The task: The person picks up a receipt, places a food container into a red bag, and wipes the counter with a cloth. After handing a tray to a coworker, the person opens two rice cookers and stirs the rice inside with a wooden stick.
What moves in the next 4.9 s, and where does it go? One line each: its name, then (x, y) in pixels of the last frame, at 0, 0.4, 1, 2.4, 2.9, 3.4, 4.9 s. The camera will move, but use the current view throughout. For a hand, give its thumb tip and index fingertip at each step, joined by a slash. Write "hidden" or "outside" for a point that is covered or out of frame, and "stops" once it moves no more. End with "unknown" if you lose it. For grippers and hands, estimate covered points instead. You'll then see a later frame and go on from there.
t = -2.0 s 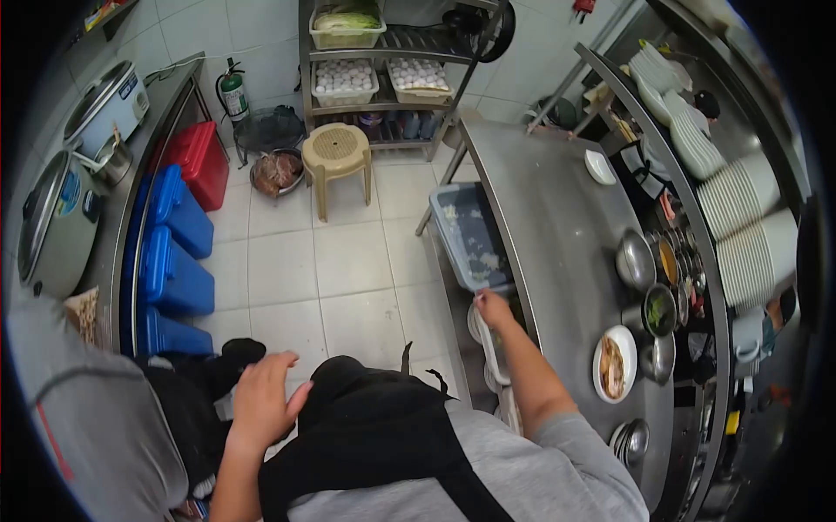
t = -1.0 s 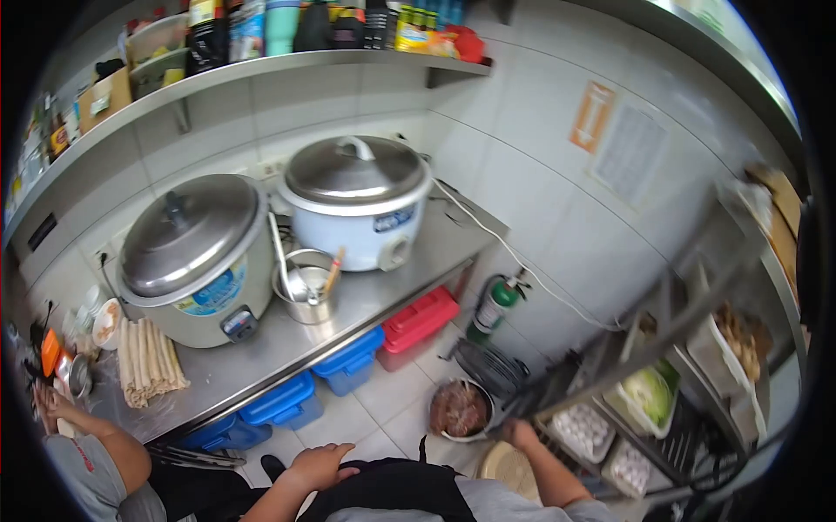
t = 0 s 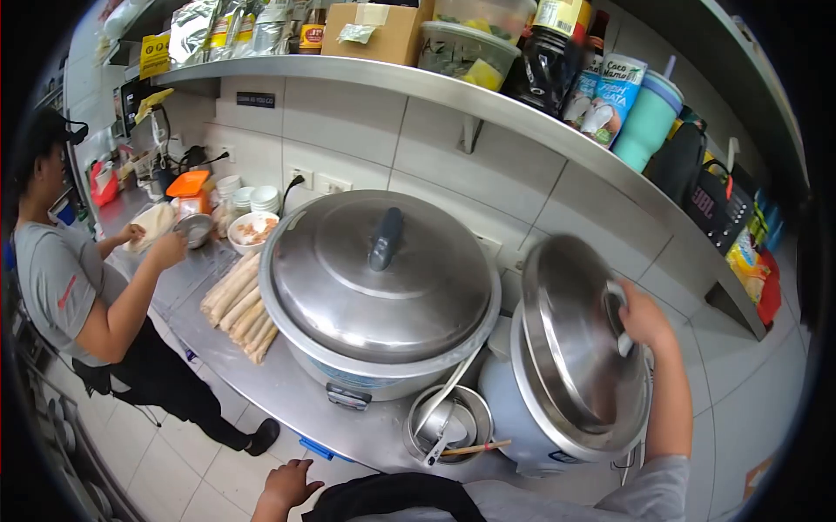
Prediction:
steel rice cooker lid with white handle: (579, 333) (406, 260) (424, 254) (412, 248) (515, 289) (609, 429) (392, 254)
large steel rice cooker lid with dark handle: (381, 271) (381, 271) (381, 271) (381, 271) (381, 271) (388, 282) (347, 318)
wooden stirring stick: (475, 448) (475, 448) (453, 450) hidden hidden hidden hidden
left hand: (324, 479)/(309, 456) (324, 487)/(307, 460) (345, 460)/(348, 436) (285, 381)/(286, 374) (315, 249)/(331, 240) (388, 224)/(397, 231) (244, 361)/(248, 349)
right hand: (620, 306)/(618, 278) (436, 216)/(436, 214) (476, 447)/(475, 441) (441, 221)/(455, 210) (552, 254)/(542, 222) (658, 417)/(663, 383) (403, 223)/(399, 212)

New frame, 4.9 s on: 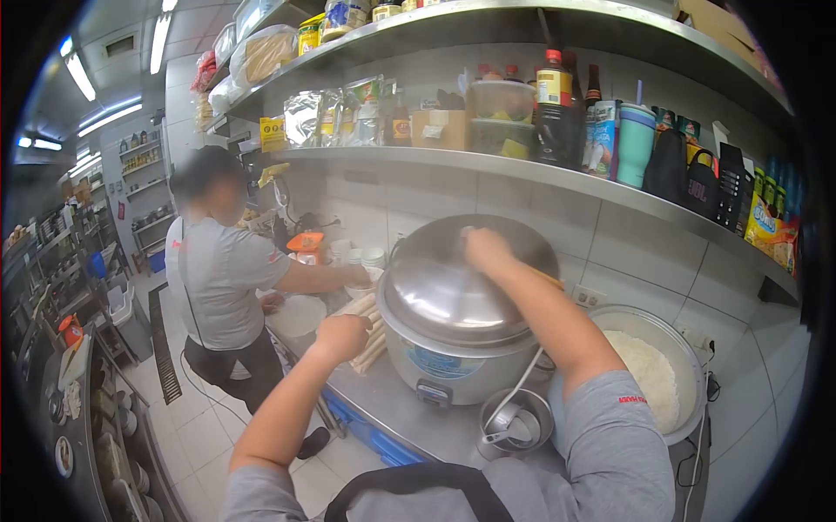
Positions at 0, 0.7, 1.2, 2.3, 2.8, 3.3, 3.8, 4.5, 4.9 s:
steel rice cooker lid with white handle: (470, 274) (499, 280) (535, 289) stops
wooden stirring stick: hidden hidden (648, 375) (642, 369) (625, 354) (608, 352) (615, 377) (626, 384) (614, 380)
left hand: (364, 329)/(367, 326) (471, 356)/(469, 340) (610, 418)/(615, 388) (598, 422)/(609, 378) (600, 414)/(610, 375) (597, 419)/(604, 389) (596, 425)/(602, 394) (591, 417)/(594, 393) (590, 411)/(584, 381)
right hand: (473, 247)/(472, 242) (520, 258)/(526, 259) (650, 337)/(637, 356) (647, 327)/(646, 355) (629, 330)/(626, 353) (633, 318)/(628, 336) (625, 341)/(624, 354) (619, 350)/(628, 368) (623, 347)/(627, 364)

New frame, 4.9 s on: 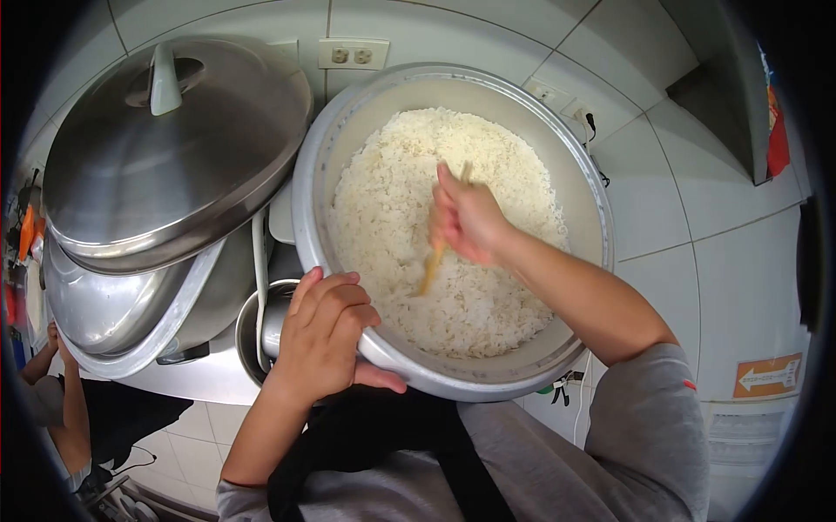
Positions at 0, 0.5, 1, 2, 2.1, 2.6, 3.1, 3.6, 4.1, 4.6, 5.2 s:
wooden stirring stick: (441, 241) (433, 193) (420, 168) (395, 180) (402, 206) (402, 210) (414, 182) (403, 175) (431, 162) (400, 170) (390, 210)
left hand: (407, 378)/(367, 315) (401, 205)/(395, 165) (355, 196)/(390, 149) (338, 190)/(366, 150) (337, 192)/(364, 150) (345, 195)/(356, 153) (334, 199)/(328, 156) (322, 197)/(336, 159) (333, 199)/(352, 165) (332, 241)/(320, 167) (373, 270)/(338, 179)
right hand: (447, 161)/(464, 203) (450, 125)/(455, 167) (469, 100)/(459, 137) (388, 121)/(410, 170) (394, 136)/(414, 185) (412, 123)/(441, 182) (419, 103)/(438, 152) (417, 96)/(429, 134) (448, 90)/(445, 134) (424, 93)/(426, 133) (406, 127)/(407, 174)

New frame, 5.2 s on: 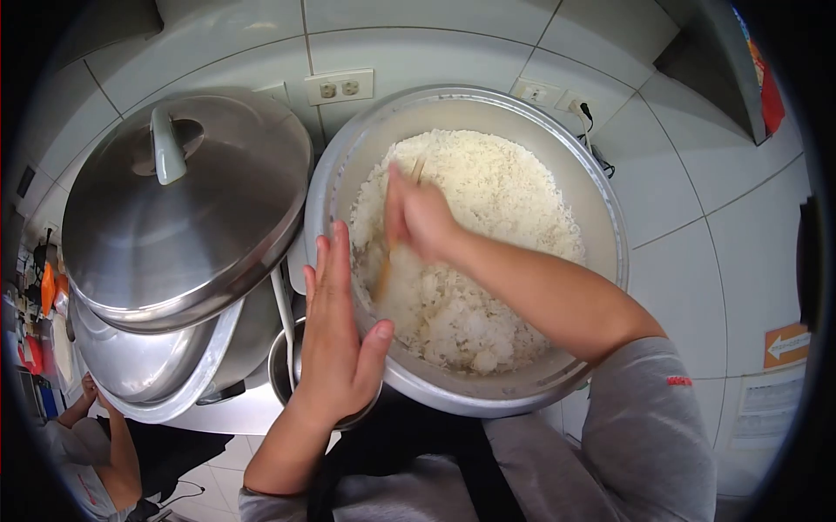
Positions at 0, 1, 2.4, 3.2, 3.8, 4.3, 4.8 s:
wooden stirring stick: (396, 241) (438, 186) (500, 286) hidden hidden (528, 299) (585, 267)
left hand: (381, 307)/(337, 228) (380, 318)/(347, 229) (501, 398)/(480, 347) (511, 406)/(493, 349) (511, 410)/(494, 346) (501, 399)/(478, 333) (608, 343)/(621, 294)
right hand: (398, 159)/(406, 205) (440, 112)/(453, 151) (442, 223)/(472, 237) (444, 242)/(465, 263) (481, 210)/(515, 230) (499, 224)/(528, 244) (582, 331)/(577, 308)

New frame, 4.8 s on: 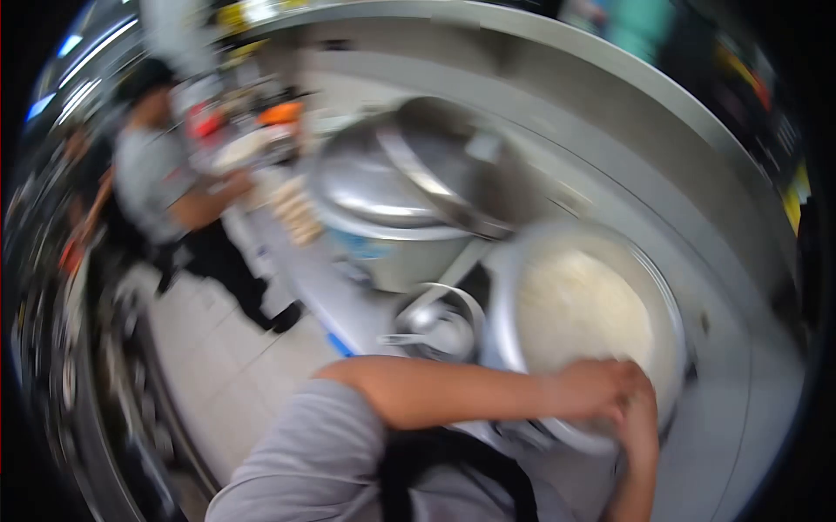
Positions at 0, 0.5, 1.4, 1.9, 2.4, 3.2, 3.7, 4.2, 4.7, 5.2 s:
wooden stirring stick: (630, 364) (680, 350) (653, 382) (666, 368) (666, 392) (628, 368) (652, 372) (660, 354) (630, 348) (623, 354)
left hand: (615, 415)/(642, 381) (710, 323)/(698, 335) (671, 383)/(654, 373) (682, 369)/(662, 362) (683, 384)/(665, 377) (648, 361)/(629, 356) (668, 364)/(649, 359) (685, 341)/(667, 338) (651, 350)/(636, 338) (647, 354)/(630, 341)
right hand: (604, 396)/(610, 379) (644, 455)/(657, 447) (682, 365)/(675, 364) stops

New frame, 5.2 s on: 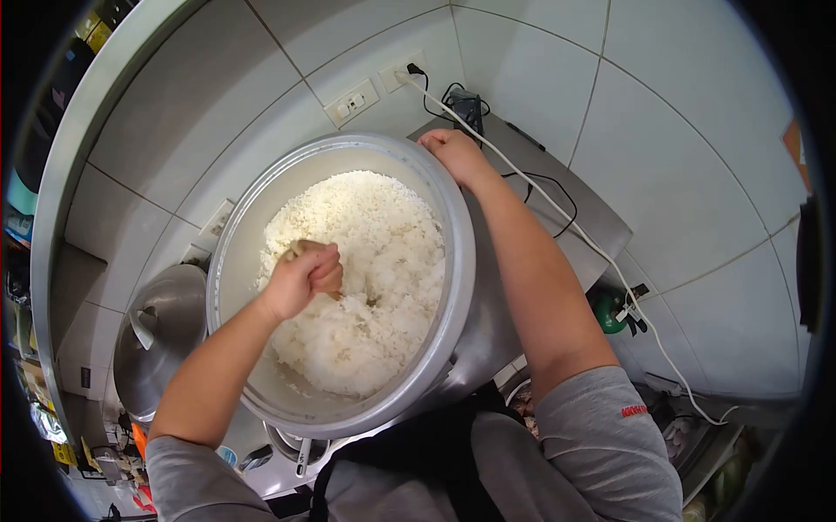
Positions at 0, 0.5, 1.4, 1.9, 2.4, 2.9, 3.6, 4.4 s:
wooden stirring stick: (324, 282) (330, 250) (353, 207) (369, 192) (362, 153) (327, 232) (382, 231) (316, 252)
left hand: (340, 236)/(312, 265) (312, 205)/(304, 238) (334, 164)/(327, 194) (351, 149)/(343, 181) (346, 115)/(340, 147) (317, 173)/(306, 207) (372, 181)/(358, 213) (342, 222)/(317, 261)

